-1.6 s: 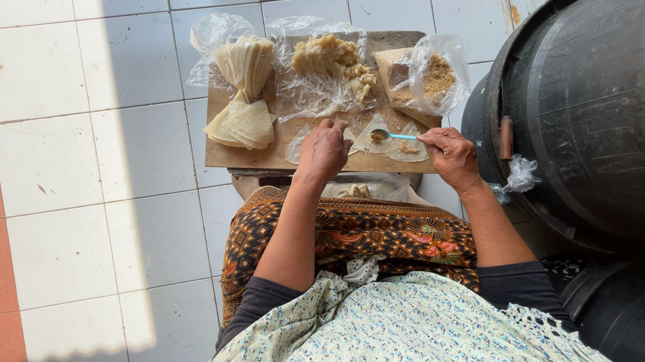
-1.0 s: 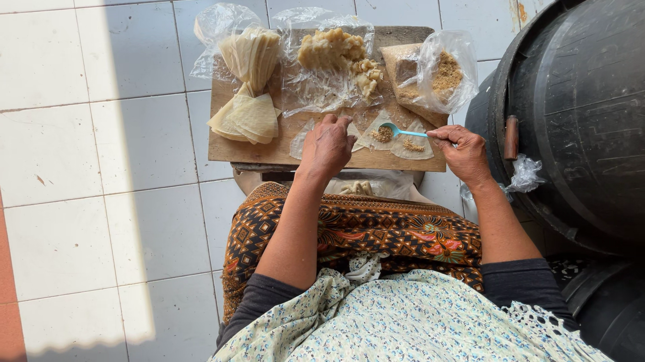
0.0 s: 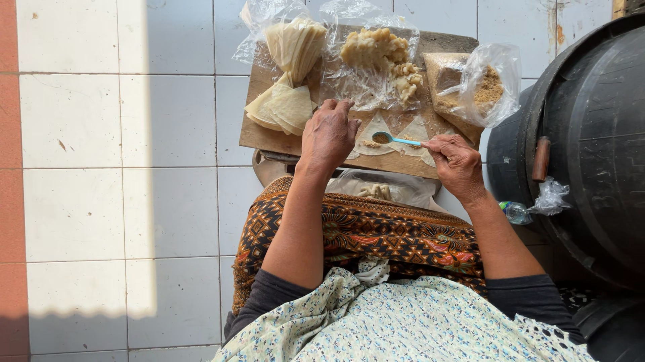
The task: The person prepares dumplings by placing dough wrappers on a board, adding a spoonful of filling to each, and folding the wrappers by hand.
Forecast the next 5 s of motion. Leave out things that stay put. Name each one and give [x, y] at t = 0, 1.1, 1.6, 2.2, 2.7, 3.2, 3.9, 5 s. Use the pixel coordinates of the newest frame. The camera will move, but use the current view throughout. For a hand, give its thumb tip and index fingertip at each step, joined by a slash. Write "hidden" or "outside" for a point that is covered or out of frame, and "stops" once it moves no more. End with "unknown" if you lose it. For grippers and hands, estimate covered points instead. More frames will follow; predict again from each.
small blue plastic spoon: [398, 140] [362, 146] [375, 140] [390, 146] [490, 90] [495, 107] stops
left hand: [357, 121]/[350, 104] [353, 121]/[345, 102] [356, 123]/[348, 105] [364, 126]/[355, 110] [369, 143]/[363, 132] [393, 151]/[390, 140] [416, 162]/[417, 156] [424, 159]/[430, 153]
right hand: [429, 150]/[426, 141] [389, 156]/[381, 150] [402, 150]/[400, 143] [427, 164]/[418, 154] [511, 119]/[504, 106] [502, 126]/[510, 107] [441, 172]/[447, 170] [440, 170]/[443, 168]

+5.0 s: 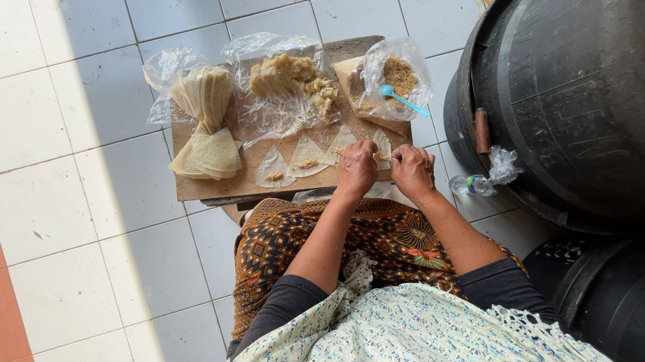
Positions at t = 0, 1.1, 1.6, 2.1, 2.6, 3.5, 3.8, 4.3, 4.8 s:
left hand: [370, 157]/[374, 149] [367, 159]/[371, 136] [370, 163]/[374, 157] [369, 160]/[370, 155] [370, 152]/[368, 150] [373, 155]/[369, 153] [369, 161]/[371, 153] [372, 157]/[372, 143] [373, 150]/[373, 137]
right hand: [392, 160]/[395, 158] [394, 164]/[383, 156] [386, 157]/[385, 151] [389, 162]/[382, 156] [383, 155]/[385, 150] [387, 163]/[384, 152] [383, 151]/[382, 147] [381, 161]/[381, 140] [384, 154]/[383, 134]

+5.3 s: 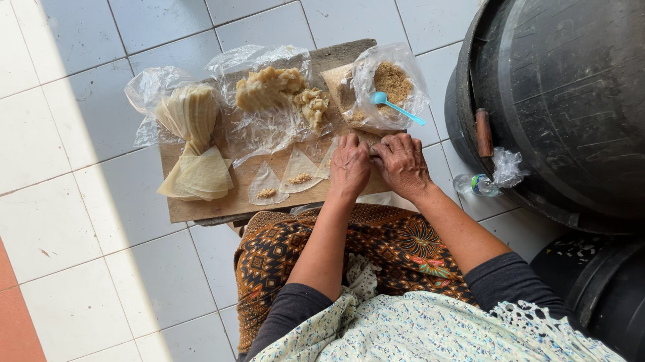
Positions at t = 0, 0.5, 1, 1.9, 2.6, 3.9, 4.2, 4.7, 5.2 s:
triangular dough wrapper with filling: [372, 151] [373, 174] [352, 192] hidden hidden hidden hidden hidden hidden
left hand: [363, 155]/[363, 151] [366, 168]/[363, 168] [346, 175]/[340, 189] [331, 161]/[328, 156] [338, 151]/[337, 143] [341, 158]/[340, 156] [337, 167]/[340, 161] stops
right hand: [378, 159]/[377, 149] [371, 183]/[379, 175] [359, 197]/[359, 189] [367, 163]/[372, 154] [359, 165]/[359, 151] [356, 159]/[348, 153] [354, 163]/[350, 156] [356, 157]/[356, 152] [353, 157]/[350, 152]

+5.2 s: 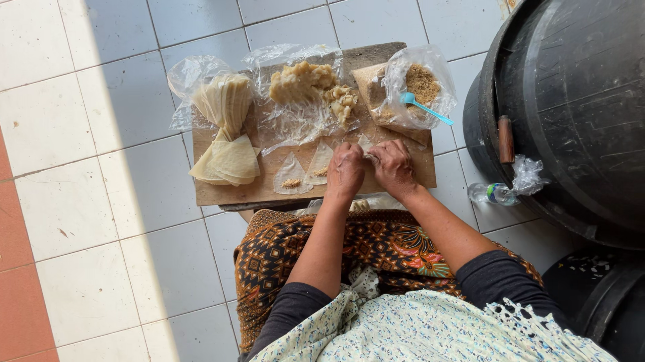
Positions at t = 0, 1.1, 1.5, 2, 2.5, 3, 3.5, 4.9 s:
triangular dough wrapper with filling: [366, 151] [363, 140] [373, 192] hidden hidden hidden hidden hidden
left hand: [356, 159]/[359, 155] [356, 151]/[353, 131] [309, 157]/[308, 156] [314, 170]/[312, 165] [320, 170]/[318, 164] [329, 159]/[327, 162] [324, 167]/[325, 156] [325, 165]/[325, 165]
right hand: [373, 155]/[370, 150] [366, 144]/[367, 131] [378, 191]/[384, 191] [354, 169]/[360, 163] [357, 165]/[360, 161] [348, 163]/[351, 161] [349, 177]/[342, 171] [342, 162]/[347, 161]

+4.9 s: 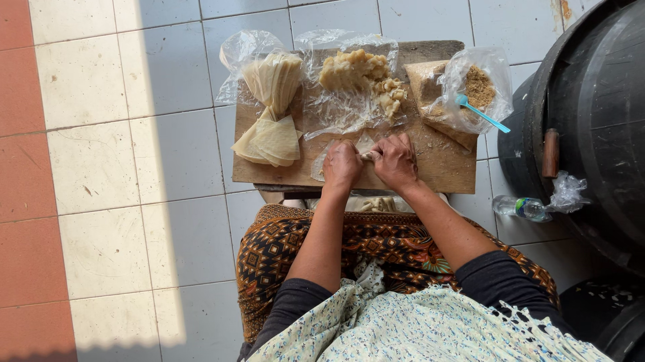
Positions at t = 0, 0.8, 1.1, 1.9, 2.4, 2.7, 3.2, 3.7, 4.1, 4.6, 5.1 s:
triangular dough wrapper with filling: [367, 152] [363, 146] [363, 147] [356, 133] [361, 143] [361, 178] [354, 188] [366, 199] hidden hidden hidden
left hand: [355, 153]/[355, 153] [358, 157]/[357, 155] [359, 154]/[358, 150] [353, 149]/[356, 133] [337, 146]/[337, 138] [369, 160]/[368, 156] [368, 163]/[365, 163] [321, 152]/[315, 151] [325, 158]/[321, 154] [323, 158]/[320, 155] [333, 148]/[332, 148]
right hand: [371, 153]/[376, 153] [372, 154]/[372, 149] [371, 167]/[369, 149] [374, 149]/[371, 127] [373, 142]/[376, 141] [381, 163]/[379, 172] [375, 175]/[373, 169] [385, 187]/[387, 183] [358, 165]/[362, 165] [362, 165]/[366, 163] [355, 160]/[351, 154]

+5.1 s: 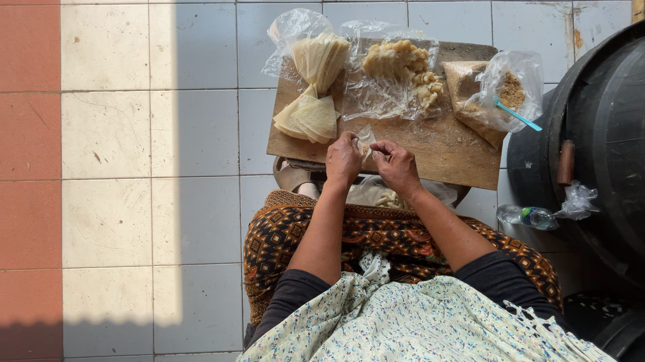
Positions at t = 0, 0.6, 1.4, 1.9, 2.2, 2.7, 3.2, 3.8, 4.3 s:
left hand: [356, 140]/[354, 140] [359, 154]/[361, 151] [357, 148]/[358, 144] [356, 152]/[357, 150] [362, 146]/[357, 140] [358, 150]/[358, 149] stops

